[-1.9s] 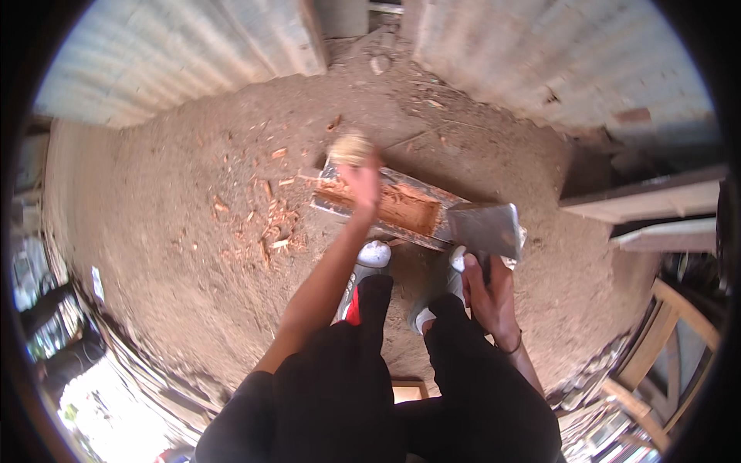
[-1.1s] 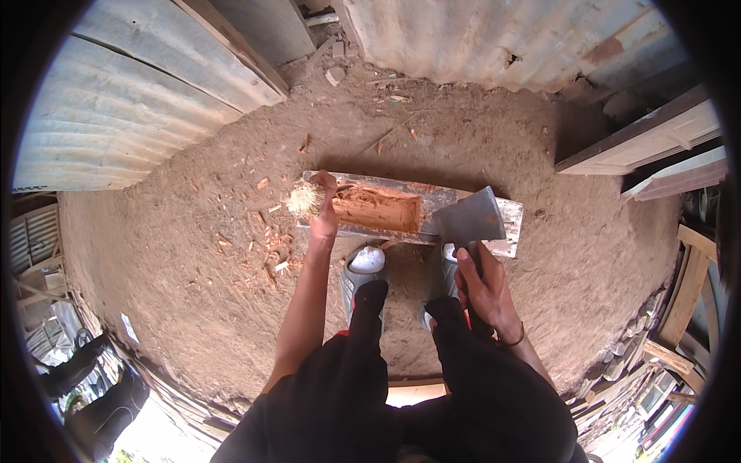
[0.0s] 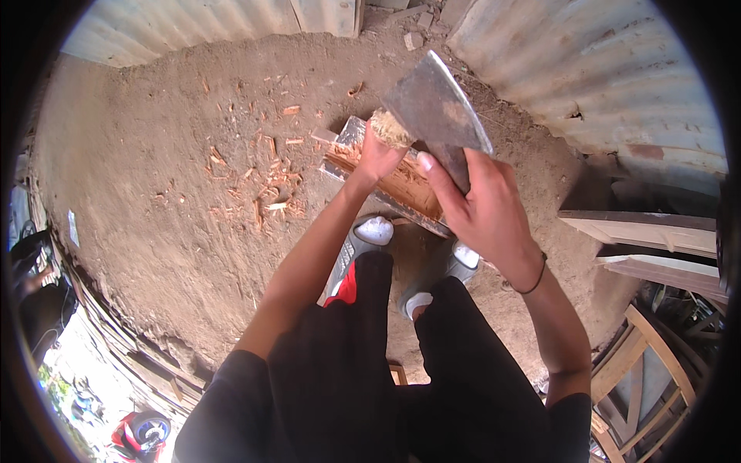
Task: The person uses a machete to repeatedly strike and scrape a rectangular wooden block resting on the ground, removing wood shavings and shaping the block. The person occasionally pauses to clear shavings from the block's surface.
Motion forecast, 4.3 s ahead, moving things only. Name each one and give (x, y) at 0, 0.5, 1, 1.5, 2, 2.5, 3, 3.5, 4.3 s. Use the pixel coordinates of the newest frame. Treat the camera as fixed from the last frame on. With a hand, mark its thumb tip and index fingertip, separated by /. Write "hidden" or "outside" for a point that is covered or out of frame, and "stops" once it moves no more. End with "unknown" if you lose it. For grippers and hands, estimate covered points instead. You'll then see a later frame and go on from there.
steel hatchet with dark handle: (440, 122) (455, 89) (413, 127) (418, 90) (474, 69) (489, 81) (516, 190) (519, 217) (512, 253)
chisel with frayed wooden handle: (388, 134) (390, 132) (378, 140) (380, 141) (375, 121) (399, 140) (435, 198) (444, 208) (431, 196)
left hand: (412, 134)/(411, 117) (415, 135)/(415, 120) (402, 142)/(399, 122) (412, 152)/(408, 128) (401, 128)/(401, 117) (423, 151)/(428, 135) (431, 194)/(440, 184) (443, 208)/(452, 197) (428, 200)/(440, 189)
right hand: (428, 164)/(446, 143) (429, 149)/(451, 145) (428, 166)/(447, 150) (427, 168)/(449, 141) (465, 130)/(478, 124) (472, 140)/(479, 143) (498, 223)/(496, 228) (502, 241)/(496, 243) (495, 262)/(486, 264)

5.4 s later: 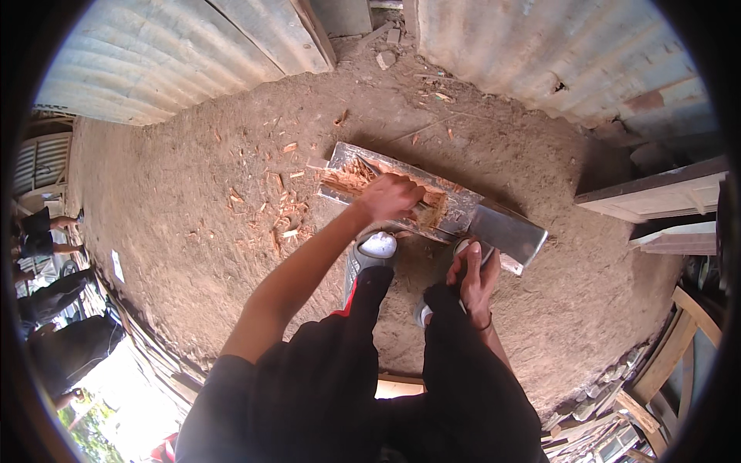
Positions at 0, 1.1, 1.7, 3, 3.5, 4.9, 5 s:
steel hatchet with dark handle: (502, 238) (462, 218) (474, 212) (500, 233) (504, 238) (521, 238) (521, 238)
chisel with frayed wooden handle: (410, 205) (411, 192) (412, 195) (338, 146) (350, 178) (441, 215) (439, 216)
left hand: (405, 203)/(414, 194) (413, 199)/(419, 178) (408, 195)/(418, 179) (361, 139)/(352, 135) (378, 169)/(373, 162) (447, 229)/(455, 218) (446, 228)/(455, 218)
right hand: (475, 241)/(467, 243) (459, 231)/(457, 242) (458, 228)/(456, 235) (486, 244)/(475, 252) (488, 250)/(478, 257) (501, 254)/(496, 256) (502, 255)/(498, 256)

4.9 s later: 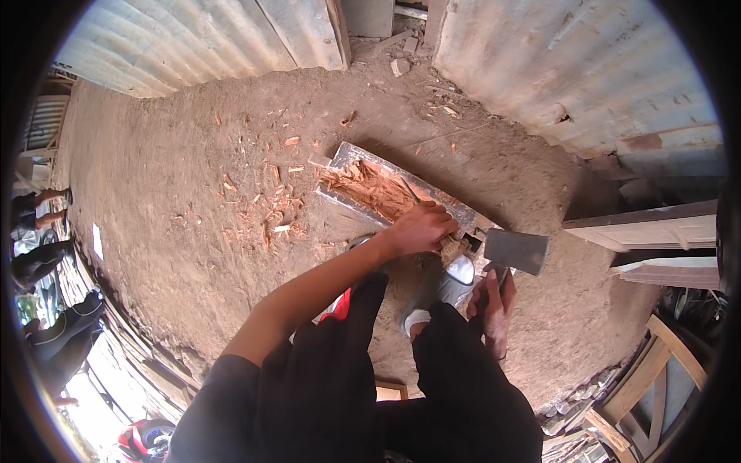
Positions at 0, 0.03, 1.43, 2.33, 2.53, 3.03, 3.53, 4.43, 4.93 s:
steel hatchet with dark handle: (512, 256) (512, 256) (474, 268) (483, 287) (481, 288) (480, 305) (487, 289) (470, 280) (506, 302)
chisel with frayed wooden handle: (435, 226) (434, 227) (406, 212) (431, 232) (433, 233) (429, 229) (426, 227) (406, 211) (454, 246)
left hand: (440, 240)/(450, 231) (439, 239)/(449, 230) (406, 227)/(416, 214) (427, 255)/(437, 238) (429, 254)/(437, 238) (424, 248)/(431, 236) (426, 242)/(431, 230) (408, 234)/(413, 219) (456, 268)/(467, 257)
right hand: (492, 270)/(487, 271) (493, 270)/(488, 271) (455, 278)/(463, 266) (464, 288)/(470, 280) (462, 295)/(472, 281) (461, 305)/(463, 298) (480, 288)/(481, 286) (453, 277)/(453, 272) (480, 297)/(481, 297)

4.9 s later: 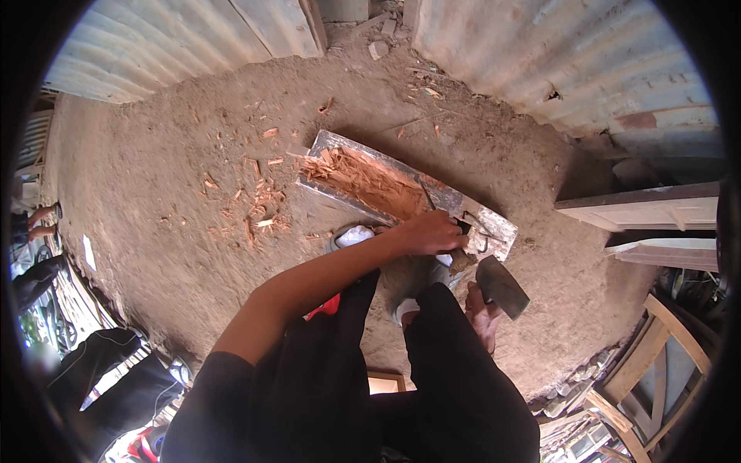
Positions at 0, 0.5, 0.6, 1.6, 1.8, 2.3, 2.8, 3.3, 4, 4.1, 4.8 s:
steel hatchet with dark handle: (500, 288) (502, 294) (502, 295) (494, 294) (491, 292) (485, 284) (504, 237) (473, 181) (484, 182) (437, 172) (517, 245)
chisel with frayed wooden handle: (445, 231) (445, 232) (447, 234) (416, 206) (370, 167) (376, 164) (387, 151) (387, 161) (417, 170) (409, 171) (461, 219)
left hand: (447, 254)/(459, 243) (448, 249)/(455, 239) (448, 248)/(455, 239) (406, 205)/(418, 195) (387, 162)/(389, 158) (400, 162)/(394, 153) (404, 147)/(403, 150) (414, 163)/(414, 151) (433, 173)/(426, 154) (437, 179)/(431, 162) (467, 226)/(466, 218)
right hand: (473, 284)/(475, 284) (473, 289)/(477, 287) (473, 289)/(477, 288) (464, 292)/(468, 284) (462, 291)/(466, 282) (459, 286)/(464, 274) (476, 247)/(478, 233) (439, 203)/(440, 182) (449, 193)/(454, 183) (441, 196)/(447, 182) (496, 251)/(490, 253)

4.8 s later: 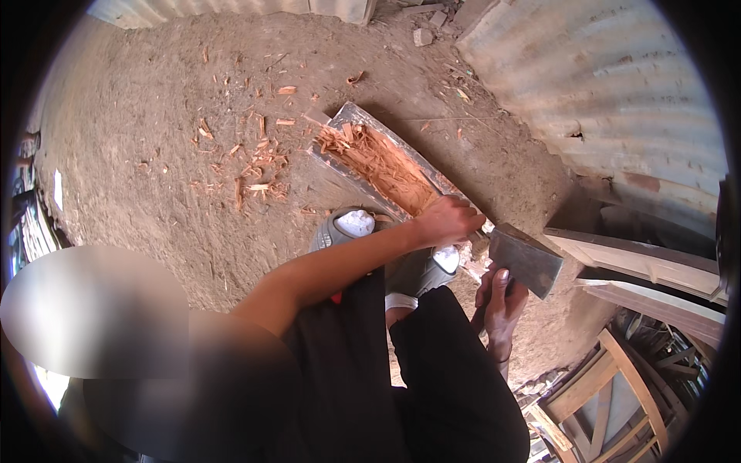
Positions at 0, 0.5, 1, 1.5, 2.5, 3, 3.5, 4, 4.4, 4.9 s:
steel hatchet with dark handle: (521, 264) (498, 270) (490, 273) (493, 270) (496, 241) (513, 255) (534, 242) (518, 285) (544, 269) (502, 224)
chisel with frayed wooden handle: (463, 225) (441, 222) (438, 215) (446, 212) (438, 202) (448, 201) (445, 196) stops
left hand: (467, 232)/(469, 225) (443, 233)/(451, 224) (440, 218)/(449, 213) (447, 212)/(457, 205) (447, 204)/(453, 192) (450, 201)/(456, 190) (454, 202)/(456, 190) (453, 201)/(455, 191) (450, 199)/(461, 188) (451, 200)/(462, 184)
right hand: (503, 266)/(492, 265) (482, 274)/(476, 268) (473, 278)/(469, 269) (482, 275)/(471, 273) (479, 252)/(473, 245) (491, 245)/(483, 256) (505, 244)/(492, 249) (487, 251)/(478, 260) (515, 254)/(493, 262) (484, 229)/(471, 243)

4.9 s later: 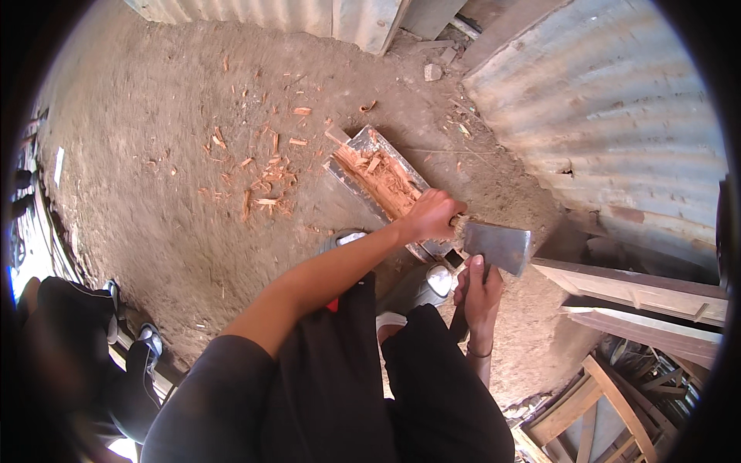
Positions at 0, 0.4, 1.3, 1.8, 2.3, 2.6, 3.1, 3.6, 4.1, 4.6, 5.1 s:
steel hatchet with dark handle: (494, 251) (485, 269) (528, 281) (531, 266) (520, 278) (487, 263) (525, 286) (551, 268) (552, 279) (511, 259) (512, 277)
chisel with frayed wooden handle: (447, 223) (445, 226) (446, 224) (443, 226) (443, 226) (444, 227) (439, 218) (437, 223) (441, 224) (436, 237) (397, 169)
left hand: (448, 228)/(459, 214) (449, 234)/(451, 221) (449, 231)/(452, 221) (449, 233)/(452, 223) (448, 235)/(457, 221) (450, 238)/(455, 223) (448, 232)/(453, 211) (448, 236)/(457, 213) (446, 236)/(456, 216) (441, 248)/(445, 235) (424, 169)/(417, 161)
right hand: (478, 255)/(465, 268) (475, 275)/(461, 284) (504, 282)/(494, 282) (516, 266)/(495, 276) (494, 274)/(484, 277) (476, 268)/(469, 280) (514, 288)/(493, 291) (522, 265)/(502, 277) (513, 268)/(492, 274) (491, 262)/(473, 278) (501, 282)/(480, 290)

